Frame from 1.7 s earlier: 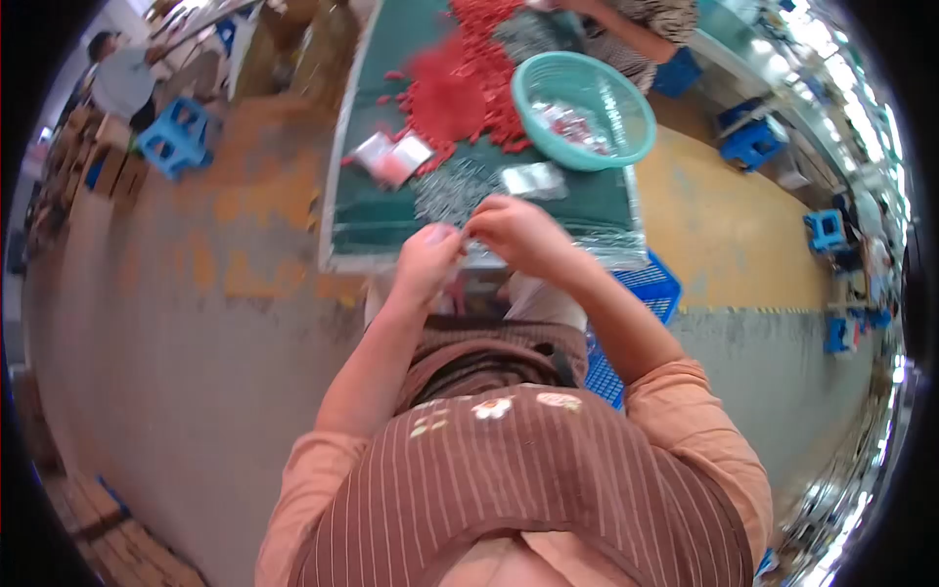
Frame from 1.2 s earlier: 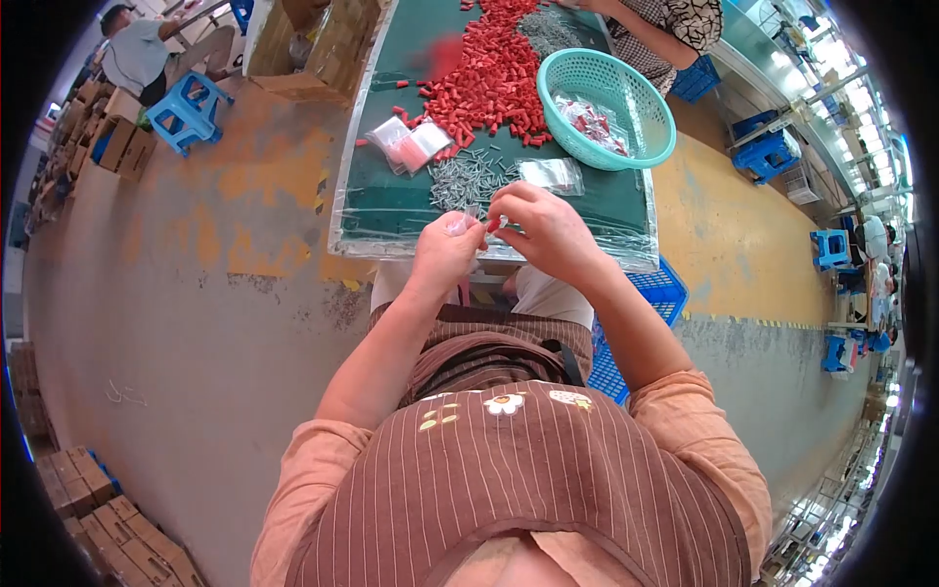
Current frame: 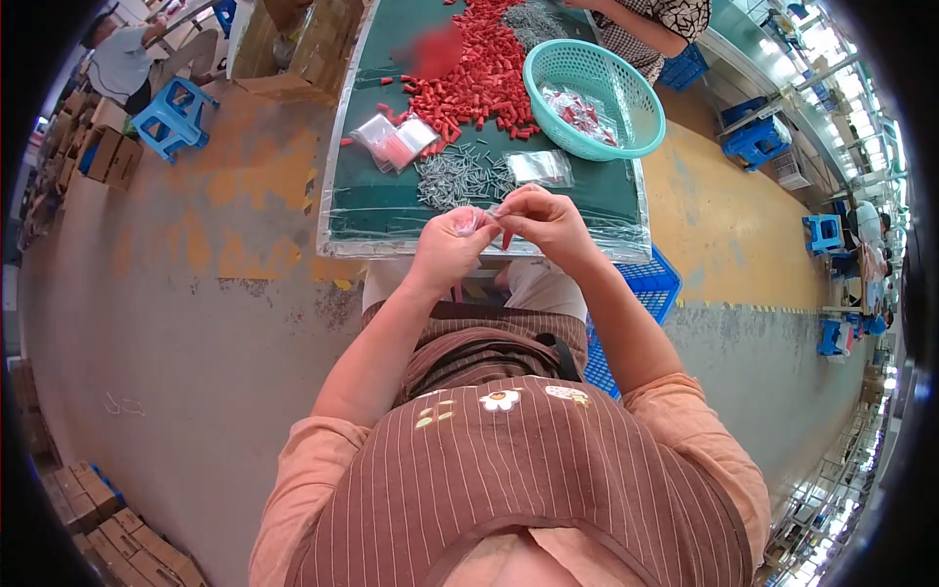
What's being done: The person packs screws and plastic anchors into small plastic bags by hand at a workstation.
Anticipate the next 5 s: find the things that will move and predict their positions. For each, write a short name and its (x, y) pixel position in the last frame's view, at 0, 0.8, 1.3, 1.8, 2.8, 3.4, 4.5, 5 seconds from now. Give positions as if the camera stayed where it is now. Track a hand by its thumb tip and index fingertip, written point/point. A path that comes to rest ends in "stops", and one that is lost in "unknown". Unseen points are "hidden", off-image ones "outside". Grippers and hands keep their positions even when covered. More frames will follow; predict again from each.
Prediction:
bundle of empty clear zip bags: (465, 223) (460, 220) (471, 229) (501, 239) (511, 242) (520, 250) (518, 246) (485, 238)
small clear zip bag: (493, 219) (506, 223) (516, 231) (542, 251) (551, 250) (554, 252) hidden hidden
pair of red plastic anchors: hidden (506, 229) (516, 237) (544, 254) (554, 252) hidden hidden hidden
left hand: (498, 227)/(495, 228) (497, 215)/(494, 214) (508, 226)/(510, 228) (537, 238)/(536, 241) (547, 242)/(548, 243) (553, 246)/(553, 245) (539, 239)/(543, 237) (514, 234)/(520, 231)
right hand: (503, 220)/(501, 218) (523, 222)/(520, 199) (526, 232)/(525, 213) (551, 248)/(553, 230) (563, 249)/(563, 246) (561, 250)/(561, 245) (601, 260)/(599, 249) (557, 232)/(554, 224)

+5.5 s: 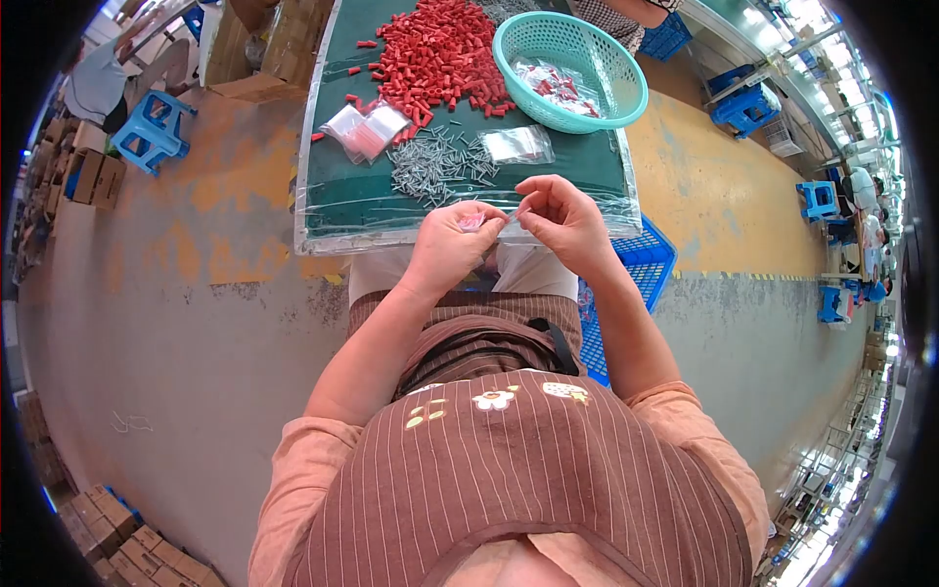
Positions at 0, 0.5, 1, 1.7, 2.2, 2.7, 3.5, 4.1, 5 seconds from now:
bundle of empty clear zip bags: (471, 222) (456, 217) (446, 230) (449, 235) (438, 222) (381, 223) (395, 210) (428, 199) (415, 197)
small clear zip bag: (512, 217) (509, 214) (485, 235) (472, 233) (456, 226) (410, 219) (427, 209) (451, 204) (440, 193)
pinch of small metal screws: hidden hidden hidden hidden hidden hidden (449, 150) (441, 188) (442, 196)
left hand: (501, 223)/(504, 221) (498, 224)/(491, 223) (486, 224)/(475, 229) (468, 229)/(463, 233) (445, 217)/(441, 221) (399, 213)/(399, 215) (415, 205)/(413, 210) (447, 196)/(438, 206) (423, 193)/(415, 195)
right hand: (523, 216)/(520, 191) (523, 210)/(528, 196) (493, 227)/(496, 225) (480, 224)/(487, 225) (458, 219)/(466, 220) (430, 164)/(433, 155) (451, 152)/(451, 149) (465, 193)/(460, 195) (463, 119)/(463, 112)

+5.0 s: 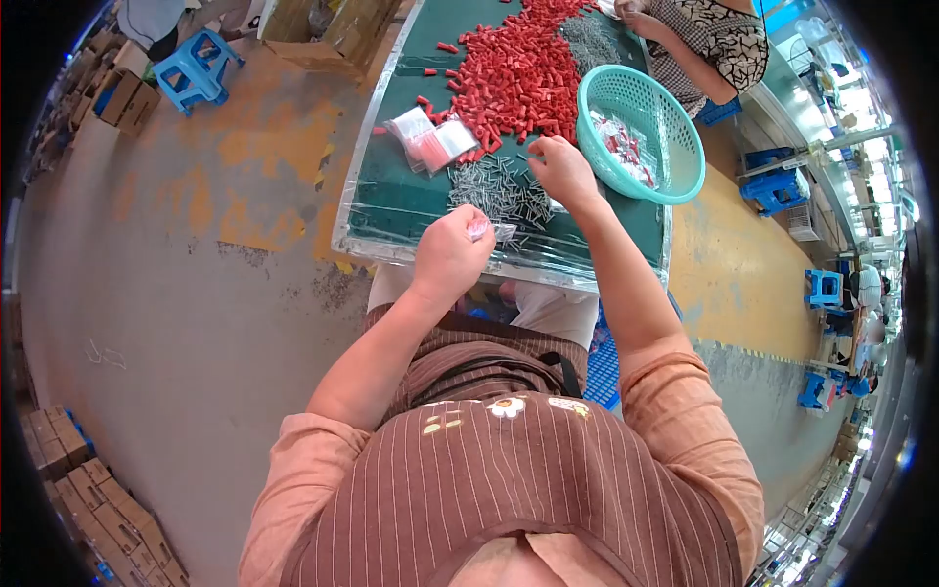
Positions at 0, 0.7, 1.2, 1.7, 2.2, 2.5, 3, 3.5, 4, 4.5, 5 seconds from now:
bundle of empty clear zip bags: (477, 229) (445, 225) (462, 217) (475, 227) (479, 228) (479, 228) (482, 232) (490, 247) (484, 239) (490, 239) (515, 250)
small clear zip bag: (502, 232) (477, 231) (486, 226) (499, 236) (503, 237) (504, 240) (517, 246) (531, 254) (535, 241) (542, 249) (562, 262)
pair of red plastic anchors: hidden hidden (491, 215) (500, 228) hidden hidden hidden (529, 267) (534, 246) (544, 257) (562, 269)
left hand: (486, 228)/(477, 226) (461, 221)/(457, 223) (478, 218)/(468, 222) (499, 229)/(489, 235) (496, 230)/(487, 233) (500, 230)/(495, 236) (513, 237)/(511, 240) (523, 253)/(519, 254) (523, 240)/(521, 237) (530, 240)/(528, 237) (551, 254)/(552, 251)
right hand: (534, 159)/(534, 151) (506, 146)/(503, 145) (503, 214)/(496, 207) (522, 232)/(510, 228) (522, 238)/(515, 237) (519, 240)/(517, 234) (524, 253)/(519, 241) (542, 242)/(542, 237) (552, 241)/(552, 220) (555, 247)/(555, 219) (572, 256)/(573, 240)

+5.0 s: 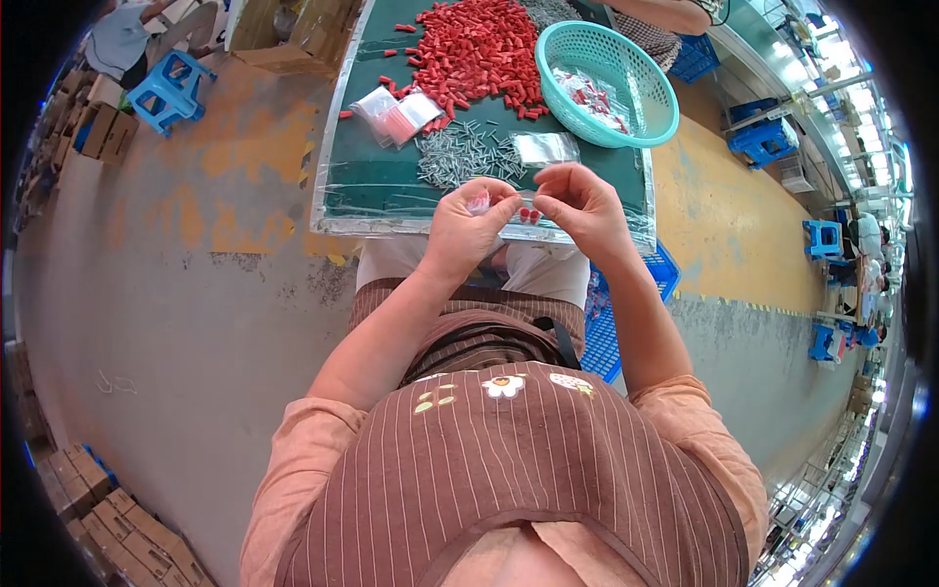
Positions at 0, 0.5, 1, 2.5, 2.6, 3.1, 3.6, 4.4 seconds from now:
left hand: (516, 202)/(516, 199) (525, 204)/(525, 203) (528, 204)/(530, 205) (507, 202)/(502, 197) (512, 204)/(506, 199) (514, 210)/(506, 208) (516, 219)/(499, 227) (509, 225)/(510, 223)
right hand: (537, 201)/(537, 185) (545, 202)/(542, 201) (539, 205)/(540, 198) (524, 208)/(525, 213) (525, 209)/(525, 214) (523, 213)/(522, 216) (523, 207)/(519, 212) (530, 219)/(532, 217)

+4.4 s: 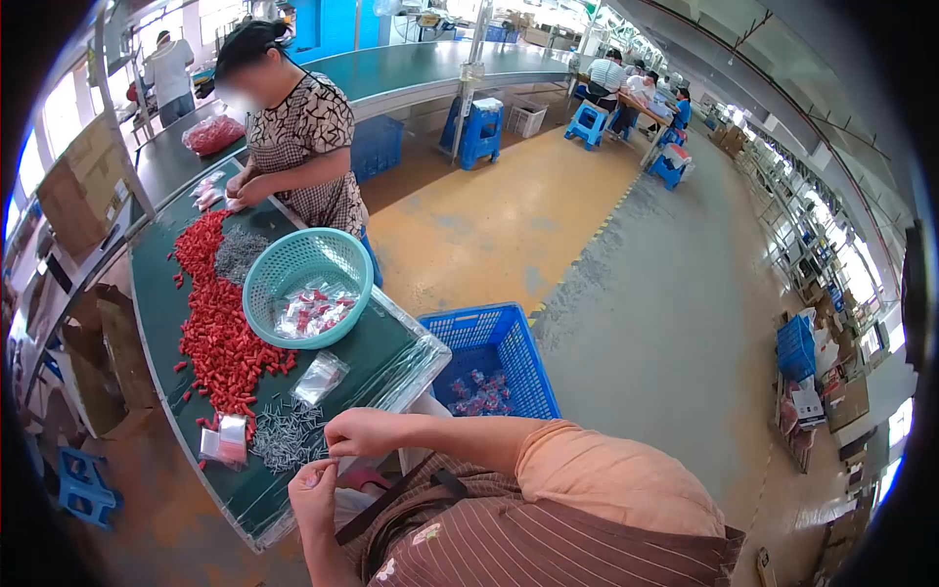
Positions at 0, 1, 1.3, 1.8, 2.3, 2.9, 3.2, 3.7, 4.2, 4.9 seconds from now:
bundle of empty clear zip bags: (311, 478) (312, 474) (320, 473) (321, 473) (317, 476) (308, 481) (296, 488) (286, 494) (275, 482) (269, 430)
small clear zip bag: (332, 456) (328, 448) (321, 457) (327, 458) (321, 452) (315, 459) (311, 476) (306, 479) (291, 467) (285, 421)
left hand: (334, 466)/(334, 463) (333, 461)/(332, 463) (338, 462)/(336, 465) (343, 464)/(338, 467) (330, 457)/(327, 465) (316, 466)/(319, 466) (304, 481)/(301, 483) (296, 481)/(298, 484) (282, 472)/(284, 475) (274, 424)/(275, 428)
right hand: (336, 454)/(339, 448) (332, 438)/(328, 428) (335, 457)/(337, 455) (339, 458)/(341, 456) (338, 452)/(342, 449) (332, 462)/(333, 458) (296, 422)/(288, 416) (287, 419)/(287, 416) (273, 412)/(274, 411) (274, 409)/(265, 407)

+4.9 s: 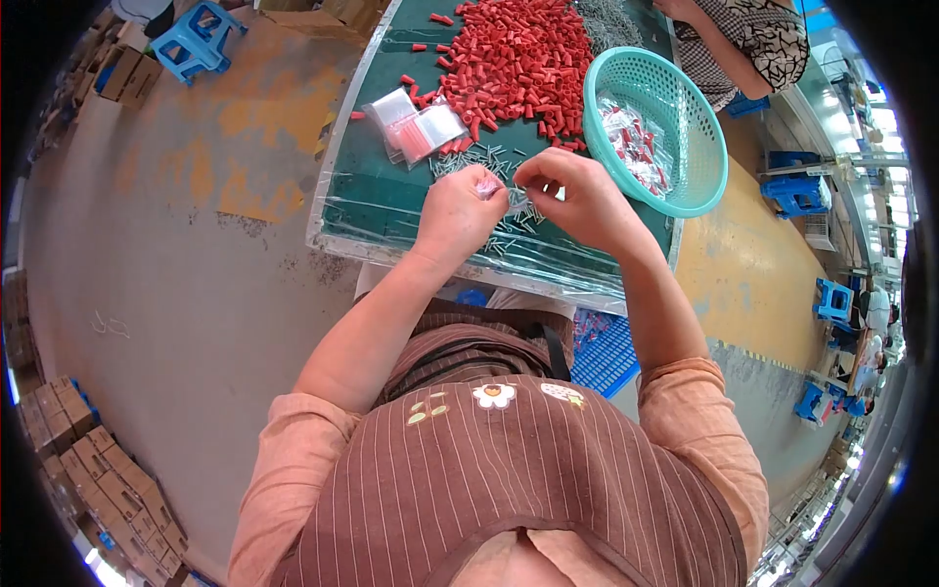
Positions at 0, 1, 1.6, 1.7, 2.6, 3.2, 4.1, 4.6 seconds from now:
bundle of empty clear zip bags: (487, 188) (410, 212) (459, 220) (463, 224) (486, 246) (502, 271) (538, 289) (546, 291)
small clear zip bag: (514, 203) (447, 221) (490, 238) (497, 241) (523, 266) (548, 284) (581, 298) (656, 380)
pair of red plastic anchors: hidden hidden (487, 232) (494, 244) (524, 273) (546, 294) hidden hidden
pinch of small metal screws: (512, 185) (449, 224) hidden hidden hidden hidden hidden hidden
left hand: (501, 192)/(494, 192) (435, 212)/(433, 213) (481, 226)/(476, 226) (485, 231)/(480, 231) (523, 257)/(524, 254) (545, 279)/(543, 278) (574, 290)/(572, 288) (563, 293)/(577, 273)
right hand: (534, 192)/(526, 177) (522, 121)/(524, 120) (496, 245)/(492, 225) (504, 248)/(497, 222) (531, 280)/(528, 270) (561, 277)/(561, 261) (591, 310)/(600, 292) (675, 364)/(679, 346)

